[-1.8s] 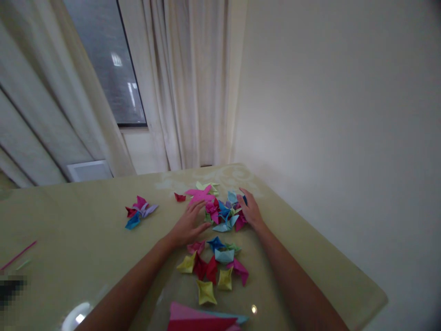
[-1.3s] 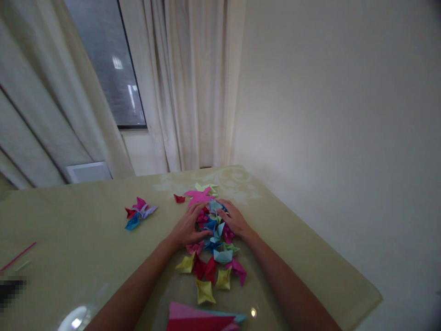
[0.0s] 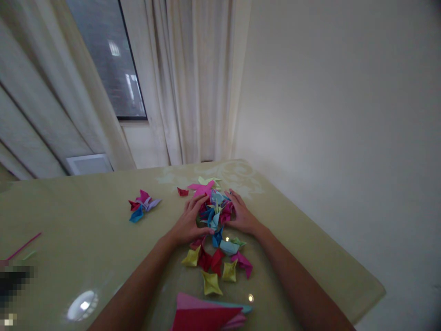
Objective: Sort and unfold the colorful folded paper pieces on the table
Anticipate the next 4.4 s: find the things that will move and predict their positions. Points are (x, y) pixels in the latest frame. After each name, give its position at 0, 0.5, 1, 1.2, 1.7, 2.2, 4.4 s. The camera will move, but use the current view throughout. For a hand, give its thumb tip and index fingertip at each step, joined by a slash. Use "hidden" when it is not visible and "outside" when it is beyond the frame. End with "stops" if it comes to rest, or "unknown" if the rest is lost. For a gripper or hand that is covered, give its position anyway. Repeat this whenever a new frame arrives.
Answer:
pile of colorful origami flowers: (216, 211) (216, 210) (214, 210) (212, 210) (206, 213) stops
lavender origami flower: (150, 204) (150, 204) (150, 204) (150, 204) (152, 207) (156, 210) (174, 224)
blue origami piece: (136, 215) (136, 215) (136, 215) (136, 215) hidden hidden (149, 215)
red origami piece: (134, 206) (134, 206) (134, 206) (134, 206) hidden hidden (142, 211)
left hand: (214, 233)/(209, 197) (212, 225)/(211, 199) (211, 222)/(208, 198) (198, 204)/(196, 192) (152, 208)/(149, 204) (155, 215)/(157, 210) (153, 221)/(152, 212)
right hand: (221, 226)/(225, 192) (220, 221)/(224, 191) (217, 224)/(220, 194) (217, 226)/(223, 193) (217, 222)/(222, 193) (220, 218)/(222, 194) (230, 209)/(224, 193)

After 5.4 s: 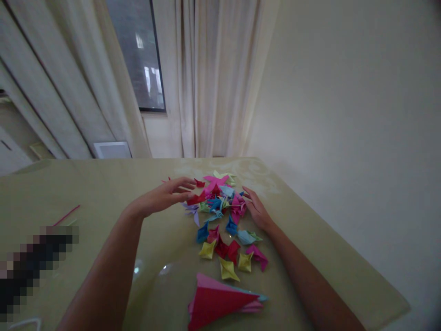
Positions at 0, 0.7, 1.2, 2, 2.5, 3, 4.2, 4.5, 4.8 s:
stack of folded colored paper triangles: (221, 301) (221, 301) (221, 301) (232, 302) (235, 313) (234, 322) (176, 255) (178, 259) (180, 265)
red origami piece: (196, 199) (214, 234) stops
magenta origami piece: hidden (178, 181) (191, 202) stops
left hand: (192, 194)/(196, 186) (180, 186)/(179, 187) (198, 180)/(199, 176) (231, 318)/(231, 293) (234, 312)/(236, 302) (239, 329)/(232, 316) (197, 238)/(184, 249) (197, 236)/(187, 243) (195, 237)/(189, 243)
right hand: (245, 200)/(242, 187) (247, 198)/(242, 187) (247, 198)/(242, 187) (245, 198)/(242, 187) (245, 198)/(242, 190) (251, 196)/(248, 188) (258, 195)/(253, 188) stops

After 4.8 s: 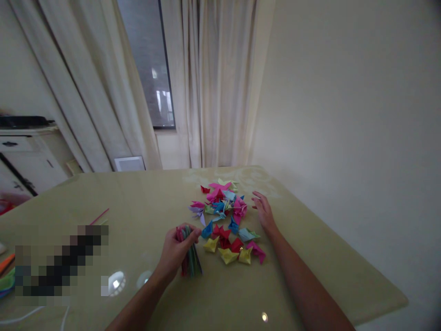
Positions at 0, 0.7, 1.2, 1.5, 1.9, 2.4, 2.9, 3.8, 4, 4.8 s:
stack of folded colored paper triangles: (189, 250) (192, 251) (188, 252) (188, 253) (189, 251) (190, 237) (201, 244) (202, 248) (202, 248) (201, 252)
left hand: (201, 228)/(196, 236) (198, 229)/(201, 237) (191, 225)/(198, 231) (191, 225)/(195, 237) (188, 226)/(194, 237) (192, 235)/(195, 245) (201, 246)/(205, 251) (200, 251)/(210, 246) (201, 253)/(207, 253) (207, 252)/(206, 261)
right hand: (256, 199)/(253, 193) (255, 199)/(253, 193) (255, 199)/(252, 194) (255, 199)/(252, 194) (255, 199)/(252, 194) (256, 198)/(251, 192) (205, 279)/(197, 229) (206, 284)/(197, 237) (206, 284)/(201, 234) (210, 279)/(203, 235)

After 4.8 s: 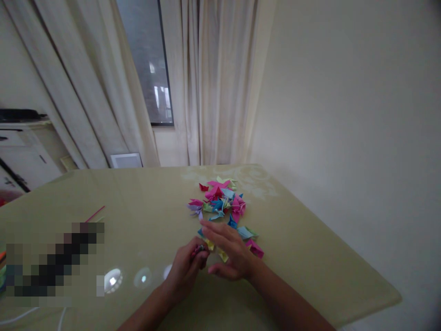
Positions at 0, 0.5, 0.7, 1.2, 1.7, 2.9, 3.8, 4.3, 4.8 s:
stack of folded colored paper triangles: (199, 250) hidden hidden hidden (192, 265) (196, 268) (202, 257) (201, 261) (199, 263)
left hand: (206, 250)/(204, 258) (197, 262)/(202, 268) (195, 260)/(206, 265) (200, 270)/(200, 273) (195, 279)/(197, 280) (198, 235)/(202, 246) (207, 243)/(214, 254) (189, 228)/(204, 258) (198, 229)/(196, 254)
right hand: (209, 277)/(202, 233) (204, 289)/(194, 248) (202, 290)/(192, 251) (203, 299)/(193, 256) (196, 305)/(195, 234) (181, 294)/(177, 266) (192, 275)/(186, 268) (190, 278)/(185, 270) (187, 281)/(181, 264)

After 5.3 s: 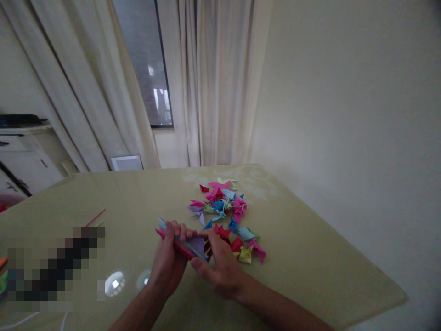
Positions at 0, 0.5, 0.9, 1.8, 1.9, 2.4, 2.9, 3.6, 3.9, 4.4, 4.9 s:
stack of folded colored paper triangles: (185, 245) (184, 242) (193, 258) (182, 248) (182, 246) (182, 245) (184, 246) (185, 244) (180, 240) (180, 241) (184, 242)
left hand: (173, 222)/(178, 236) (191, 229)/(196, 247) (189, 230)/(192, 247) unknown
right hand: (191, 263)/(194, 239) (180, 323)/(192, 260) (185, 307)/(199, 258) (191, 272)/(200, 237) (190, 270)/(196, 243) (190, 264)/(194, 251) (189, 264)/(195, 251) (191, 260)/(193, 246) (194, 254)/(195, 250) (193, 257)/(195, 248) (190, 258)/(196, 245)

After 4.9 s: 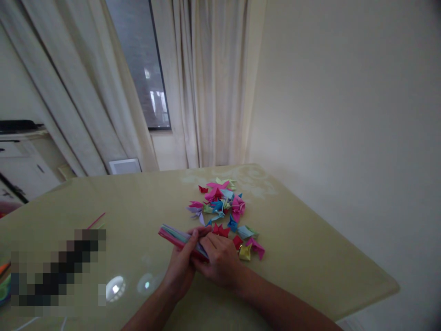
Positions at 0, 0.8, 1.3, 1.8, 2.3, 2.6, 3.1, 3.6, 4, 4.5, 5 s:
left hand: (200, 232)/(203, 229) (183, 224)/(188, 227) (177, 221)/(183, 225) (176, 220)/(186, 222) (179, 220)/(187, 223) (183, 221)/(193, 225) (180, 220)/(189, 221) (191, 226)/(199, 229) (189, 227)/(200, 230) (184, 225)/(192, 239) (189, 226)/(198, 224)
right hand: (192, 257)/(197, 244) (198, 251)/(199, 248) (199, 251)/(199, 248) (199, 251)/(198, 247) (203, 246)/(199, 239) (207, 244)/(201, 238) (208, 243)/(202, 240) (208, 245)/(199, 239) (204, 249)/(198, 243) (202, 251)/(198, 247) (206, 245)/(202, 243)

